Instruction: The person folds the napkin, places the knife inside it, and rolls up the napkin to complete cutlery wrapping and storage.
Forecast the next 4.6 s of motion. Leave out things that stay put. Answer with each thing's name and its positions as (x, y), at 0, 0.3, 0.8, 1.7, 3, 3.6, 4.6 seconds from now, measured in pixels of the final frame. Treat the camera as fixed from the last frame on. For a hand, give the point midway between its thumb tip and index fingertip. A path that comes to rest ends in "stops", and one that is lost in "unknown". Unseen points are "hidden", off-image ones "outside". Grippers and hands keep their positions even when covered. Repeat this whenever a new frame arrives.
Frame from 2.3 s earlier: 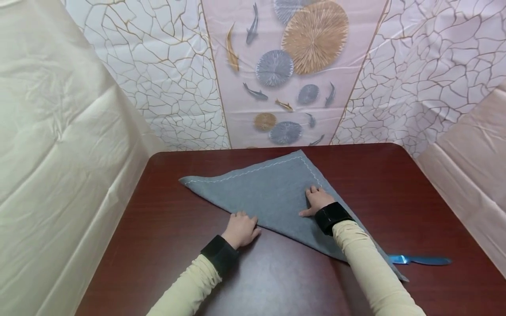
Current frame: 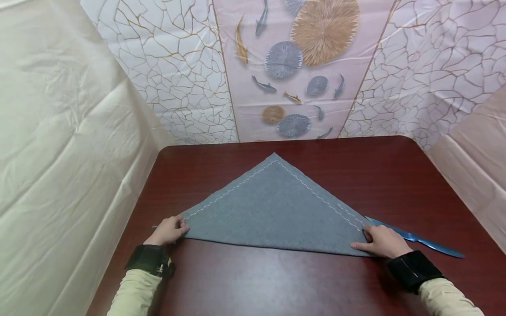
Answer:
shiny blue knife: (416, 239) (416, 239) (409, 237) (414, 224) (355, 209) (324, 210) (285, 214)
left hand: (192, 228) (192, 235) (217, 229) stops
right hand: (363, 243) (365, 244) (415, 237) (419, 224) (360, 210) (329, 210) (292, 214)

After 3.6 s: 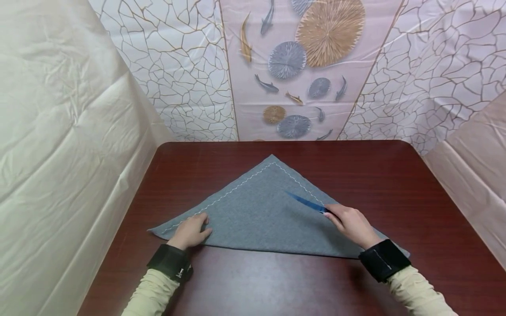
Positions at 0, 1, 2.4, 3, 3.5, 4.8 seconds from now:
shiny blue knife: (325, 211) (286, 214) (259, 238) (259, 240) (260, 241) (270, 245)
left hand: (215, 227) (215, 226) (214, 227) (205, 225) (166, 228) (224, 220)
right hand: (328, 211) (291, 214) (271, 235) (271, 238) (271, 238) (229, 220)

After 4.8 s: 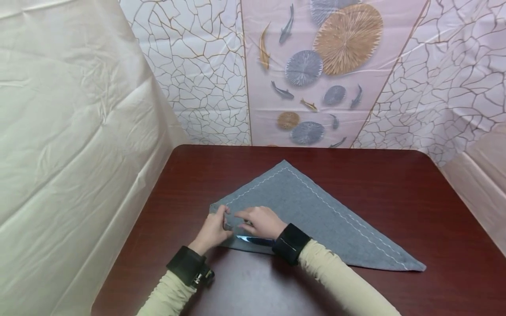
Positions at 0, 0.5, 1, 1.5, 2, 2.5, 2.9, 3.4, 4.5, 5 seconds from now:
left hand: (237, 221) (240, 218) (227, 230) (242, 232) (248, 242) (248, 245) (258, 226) (263, 203) (310, 257) (310, 257)
right hand: (242, 221) (241, 226) (267, 221) (303, 227) (320, 239) (323, 250) (322, 257) (319, 259) (345, 253) (403, 254)

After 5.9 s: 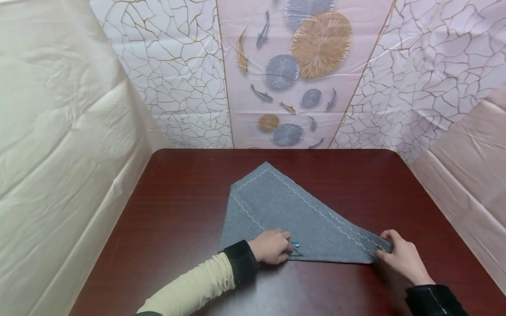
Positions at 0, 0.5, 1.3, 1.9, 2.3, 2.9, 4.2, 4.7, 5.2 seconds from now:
left hand: (295, 253) (298, 246) (312, 233) (274, 221) (251, 219) (232, 226) (238, 246) (245, 245) (246, 245)
right hand: (382, 245) (340, 230) (318, 232) (313, 239) (305, 243) (304, 248) (298, 254) (292, 249) (291, 248)

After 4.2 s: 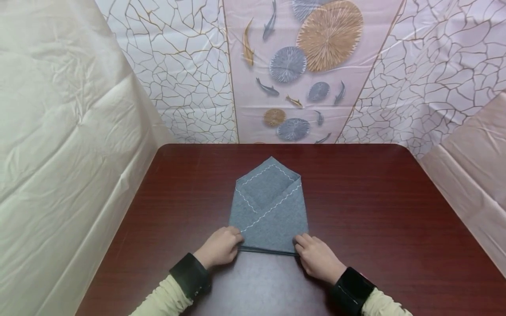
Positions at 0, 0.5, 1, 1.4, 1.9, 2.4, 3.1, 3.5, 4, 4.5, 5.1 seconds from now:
left hand: (244, 242) (251, 241) (252, 241) (248, 240) (248, 225) (249, 219) (261, 228) (258, 234) (252, 229) (245, 225) (245, 225)
right hand: (304, 251) (299, 245) (297, 245) (298, 241) (300, 228) (299, 221) (300, 221) (300, 219) (303, 224) (303, 229) (305, 231)

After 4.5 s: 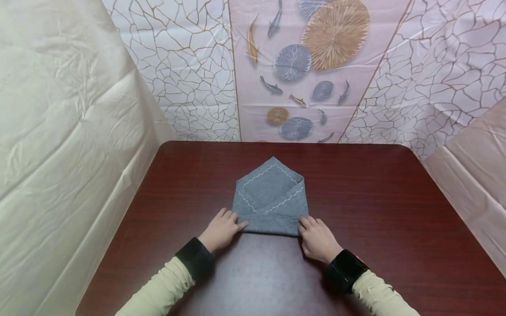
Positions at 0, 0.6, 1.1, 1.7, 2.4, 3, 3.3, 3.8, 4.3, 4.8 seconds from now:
left hand: (247, 224) (247, 223) (242, 218) (243, 214) (242, 209) (242, 211) (242, 216) (244, 221) stops
right hand: (305, 229) (307, 231) (308, 225) (314, 218) (315, 214) (316, 216) (316, 219) (313, 226) stops

